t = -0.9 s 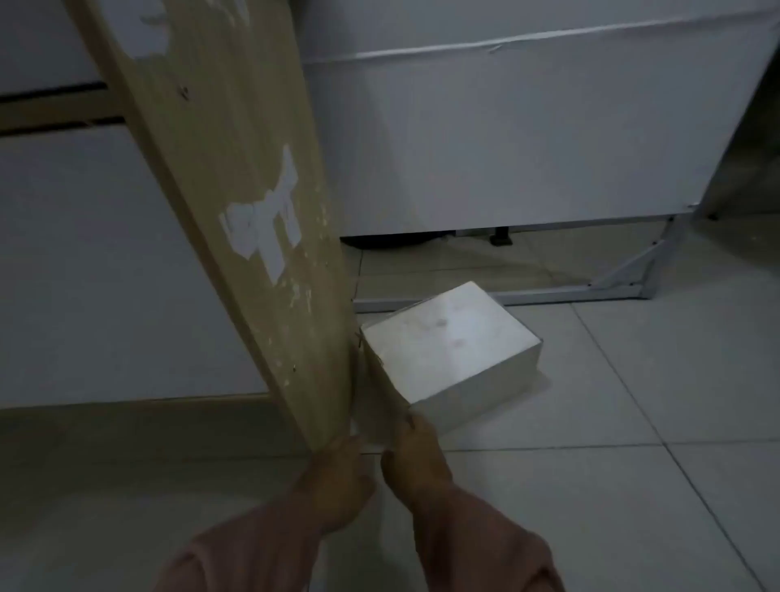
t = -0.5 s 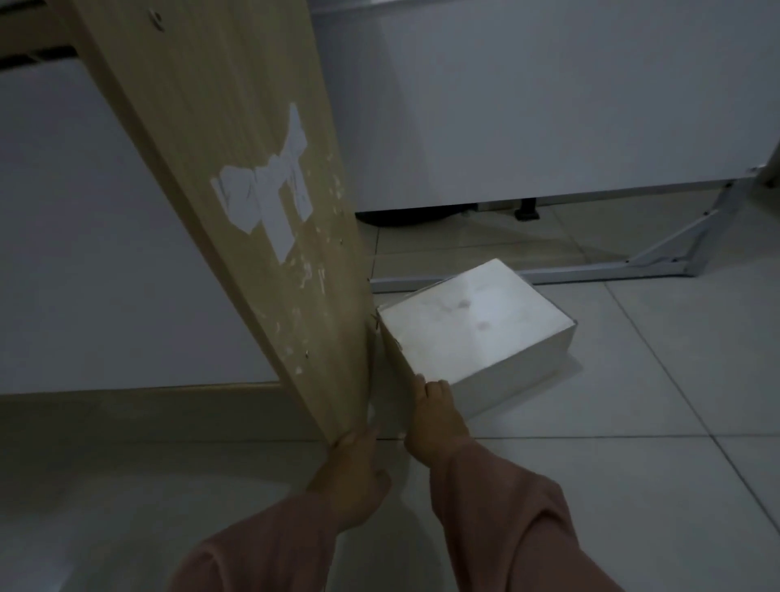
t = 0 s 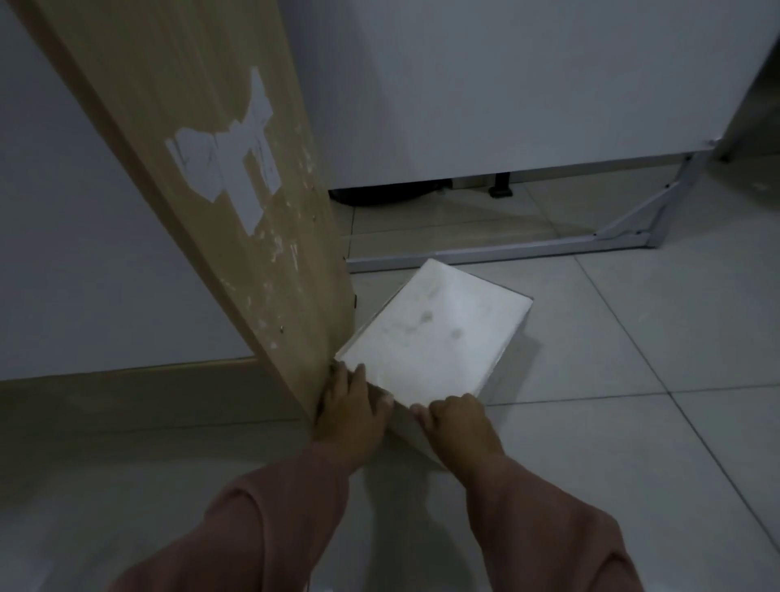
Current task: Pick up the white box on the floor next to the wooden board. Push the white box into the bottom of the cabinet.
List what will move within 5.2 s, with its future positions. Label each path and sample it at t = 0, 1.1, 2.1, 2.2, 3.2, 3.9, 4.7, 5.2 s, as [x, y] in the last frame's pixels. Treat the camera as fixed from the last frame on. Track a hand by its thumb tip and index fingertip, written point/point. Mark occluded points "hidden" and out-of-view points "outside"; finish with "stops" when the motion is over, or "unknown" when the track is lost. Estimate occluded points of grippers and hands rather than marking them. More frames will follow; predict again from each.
white cardboard box: [435, 342] [416, 394] [408, 493] [409, 491] [413, 493] outside outside outside
left hand: [388, 390]/[360, 359] [353, 455]/[333, 418] [315, 524]/[337, 546] [315, 515]/[342, 537] [337, 508]/[356, 516] outside unknown
right hand: [418, 406]/[433, 425] [498, 448]/[478, 406] [509, 506]/[510, 505] [512, 503]/[509, 515] [520, 511]/[522, 516] outside outside [238, 557]/[247, 551]

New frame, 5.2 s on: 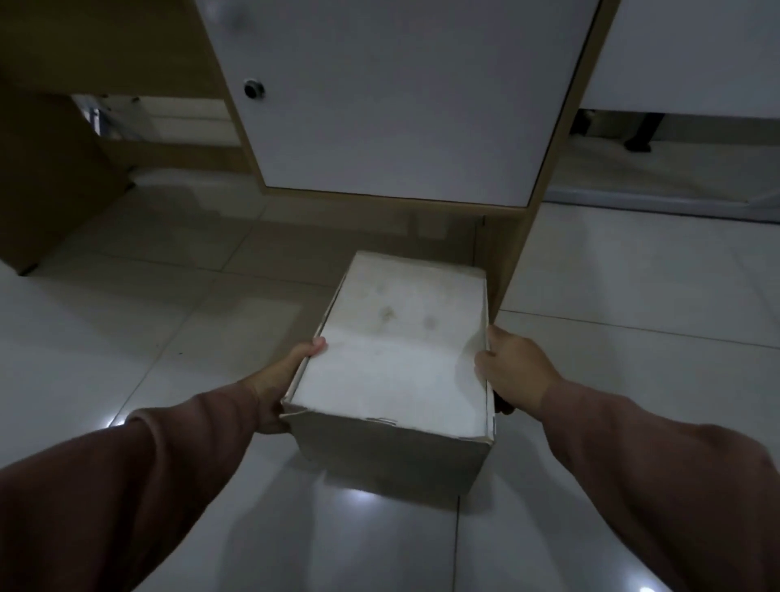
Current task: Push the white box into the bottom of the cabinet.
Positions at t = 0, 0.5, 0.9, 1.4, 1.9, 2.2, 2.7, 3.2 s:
white cardboard box: [396, 364] [409, 352] [421, 351] [420, 341] [426, 297] [426, 294] [429, 276] [434, 254]
left hand: [326, 343]/[346, 384] [348, 327]/[370, 362] [379, 372]/[366, 334] [401, 525]/[406, 439] [415, 415]/[424, 338] [403, 411]/[411, 341] [408, 379]/[416, 317] [423, 343]/[422, 287]
right hand: [486, 349]/[480, 352] [493, 339]/[488, 341] [480, 379]/[484, 353] [454, 533]/[440, 449] [442, 409]/[432, 341] [433, 411]/[438, 351] [430, 376]/[437, 324] [437, 339]/[445, 291]

